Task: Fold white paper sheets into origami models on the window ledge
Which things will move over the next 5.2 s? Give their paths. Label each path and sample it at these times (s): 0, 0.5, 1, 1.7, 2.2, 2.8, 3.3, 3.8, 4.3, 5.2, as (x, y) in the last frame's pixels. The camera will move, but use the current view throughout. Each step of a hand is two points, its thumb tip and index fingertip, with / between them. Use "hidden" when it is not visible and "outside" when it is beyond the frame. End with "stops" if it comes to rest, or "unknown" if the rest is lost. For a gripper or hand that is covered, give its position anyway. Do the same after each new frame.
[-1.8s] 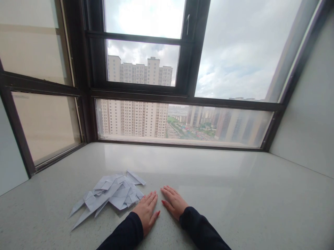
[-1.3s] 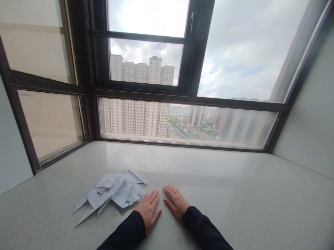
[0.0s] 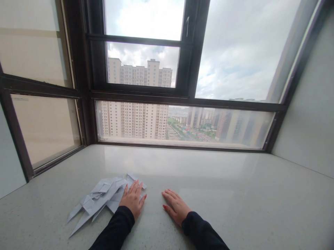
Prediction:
white paper boat: (137, 181) (154, 192) (156, 196) (162, 189) (162, 189) (157, 185) (159, 193) (161, 189) (159, 192) (160, 195)
white paper boat: hidden (135, 194) (135, 194) (142, 199) (140, 196) (152, 192) (156, 198) (159, 195) (157, 196) (161, 197)
left hand: (144, 197)/(144, 186) (151, 204)/(158, 192) (148, 208)/(158, 195) (138, 205)/(143, 192) (137, 190)/(144, 183) (139, 181)/(137, 175) (144, 189)/(143, 185) (148, 190)/(141, 178) (151, 192)/(149, 183) (154, 195)/(147, 179)
right hand: (164, 206)/(161, 195) (165, 202)/(162, 196) (162, 210)/(164, 202) (169, 194)/(169, 189) (170, 192)/(169, 191) (168, 191)/(166, 190) (165, 201)/(160, 192) (167, 194)/(165, 191) (165, 197)/(162, 193) (167, 196)/(166, 182)

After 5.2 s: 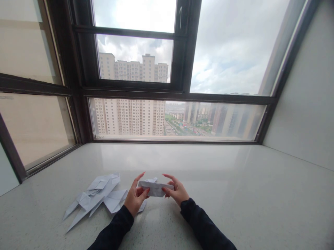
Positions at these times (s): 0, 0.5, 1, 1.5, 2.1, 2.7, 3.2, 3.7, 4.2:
white paper boat: (156, 188) (157, 188) (167, 177) (167, 176) (166, 181) (164, 189) (162, 189) (162, 191) (161, 193)
white paper boat: (156, 190) (157, 189) (167, 178) (167, 177) (166, 181) (164, 189) hidden hidden hidden
white paper boat: (152, 181) (152, 181) (152, 181) (146, 183) (145, 177) (153, 182) (158, 194) (158, 196) (159, 198)
left hand: (151, 189)/(144, 174) (151, 189)/(145, 174) (137, 185)/(138, 176) (138, 190)/(144, 186) (142, 184)/(144, 177) (146, 189)/(147, 177) (149, 191)/(152, 185) (150, 195)/(152, 192) (150, 199)/(151, 196)
right hand: (163, 189)/(163, 176) (163, 187)/(163, 179) (170, 179)/(172, 183) (171, 179)/(172, 182) (168, 181)/(171, 184) (163, 188)/(166, 191) (166, 195)/(165, 195) (165, 197)/(165, 198) (164, 198)/(163, 200)

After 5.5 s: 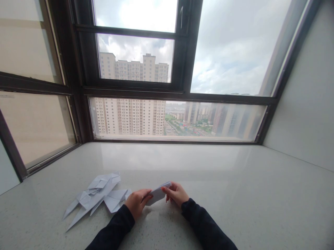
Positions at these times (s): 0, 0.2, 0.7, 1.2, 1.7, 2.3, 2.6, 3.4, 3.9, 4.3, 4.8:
left hand: (150, 196)/(154, 194) (150, 197)/(154, 194) (151, 197)/(156, 191) (149, 196)/(155, 187) (149, 196)/(156, 187) (150, 196)/(157, 188) (149, 196)/(157, 188) (150, 196)/(156, 191) (151, 196)/(153, 198) (151, 196)/(152, 199) (149, 191)/(151, 195)
right hand: (162, 188)/(163, 192) (162, 189)/(165, 193) (162, 188)/(165, 192) (162, 188)/(164, 192) (161, 193)/(160, 182) (159, 194)/(159, 197) (159, 195)/(158, 196) (159, 193)/(158, 195) (159, 193)/(157, 196) (159, 193)/(157, 196) (163, 188)/(162, 186)

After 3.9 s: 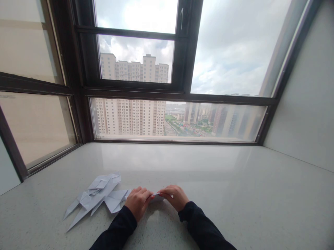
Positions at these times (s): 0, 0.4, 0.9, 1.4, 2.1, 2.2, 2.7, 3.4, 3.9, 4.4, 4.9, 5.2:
white paper boat: (157, 197) (157, 196) (158, 191) (160, 191) (187, 173) stops
white paper boat: (157, 198) (157, 198) (158, 193) (160, 193) (187, 174) stops
kite-shaped folded white paper: (115, 201) (115, 201) (115, 201) (115, 201) (115, 201) (115, 201) (115, 201) (119, 197) (122, 195) (131, 194) (126, 183) (124, 175)
winged white origami piece: hidden hidden hidden hidden (123, 201) (123, 201) (123, 201) (123, 201) (123, 201) (133, 211) (126, 212) (126, 212)
left hand: (151, 196)/(153, 198) (151, 196)/(153, 200) (149, 191)/(151, 196) (151, 193)/(154, 194) (145, 201)/(151, 204) (145, 201)/(151, 204) (147, 201)/(153, 202) (124, 186)/(130, 189) (118, 189)/(123, 193) (124, 186)/(131, 187) (118, 179)/(121, 177) (118, 178)/(120, 174)
right hand: (159, 194)/(157, 196) (159, 194)/(157, 197) (163, 189)/(162, 186) (164, 188)/(164, 190) (193, 172)/(194, 174) (194, 172)/(195, 174) (196, 169)/(203, 163) (164, 200)/(161, 189) (165, 197)/(161, 186) (163, 194)/(160, 188) (163, 197)/(157, 190) (162, 199)/(156, 191)

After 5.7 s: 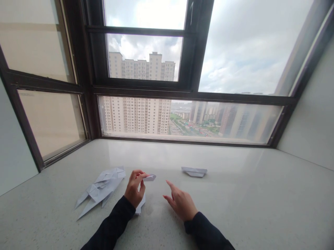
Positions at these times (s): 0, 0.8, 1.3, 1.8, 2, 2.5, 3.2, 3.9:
kite-shaped folded white paper: (148, 178) (165, 194) (167, 189) (165, 190) (164, 190) (163, 192) (171, 185) (165, 191)
kite-shaped folded white paper: (103, 192) (103, 192) (103, 192) (109, 186) (118, 181) (160, 176) (168, 198) (168, 193)
small square white origami piece: hidden hidden hidden (122, 169) (127, 167) stops
left hand: (142, 182)/(150, 178) (157, 199)/(166, 190) (125, 184)/(132, 172) (118, 182)/(126, 170) (124, 179)/(135, 164) (147, 182)/(150, 170) (161, 199)/(163, 181) (162, 199)/(160, 187)
right hand: (166, 196)/(166, 182) (161, 197)/(158, 197) (168, 185)/(172, 197) (165, 188)/(167, 198) (165, 188)/(166, 198) (164, 188)/(168, 201) (167, 188)/(162, 196) (167, 187)/(164, 186)

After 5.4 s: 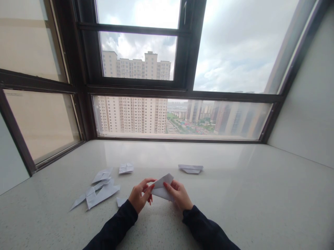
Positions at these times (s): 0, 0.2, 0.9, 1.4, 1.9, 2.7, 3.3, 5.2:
kite-shaped folded white paper: (162, 187) (162, 188) (161, 189) (162, 186) (160, 187) (168, 180) (168, 180) (157, 189)
kite-shaped folded white paper: (105, 193) (105, 193) (105, 193) (105, 193) (124, 192) (162, 191) (160, 191) (157, 192)
left hand: (154, 187)/(156, 182) (154, 187)/(156, 180) (156, 190)/(158, 184) (117, 188)/(126, 174) unknown

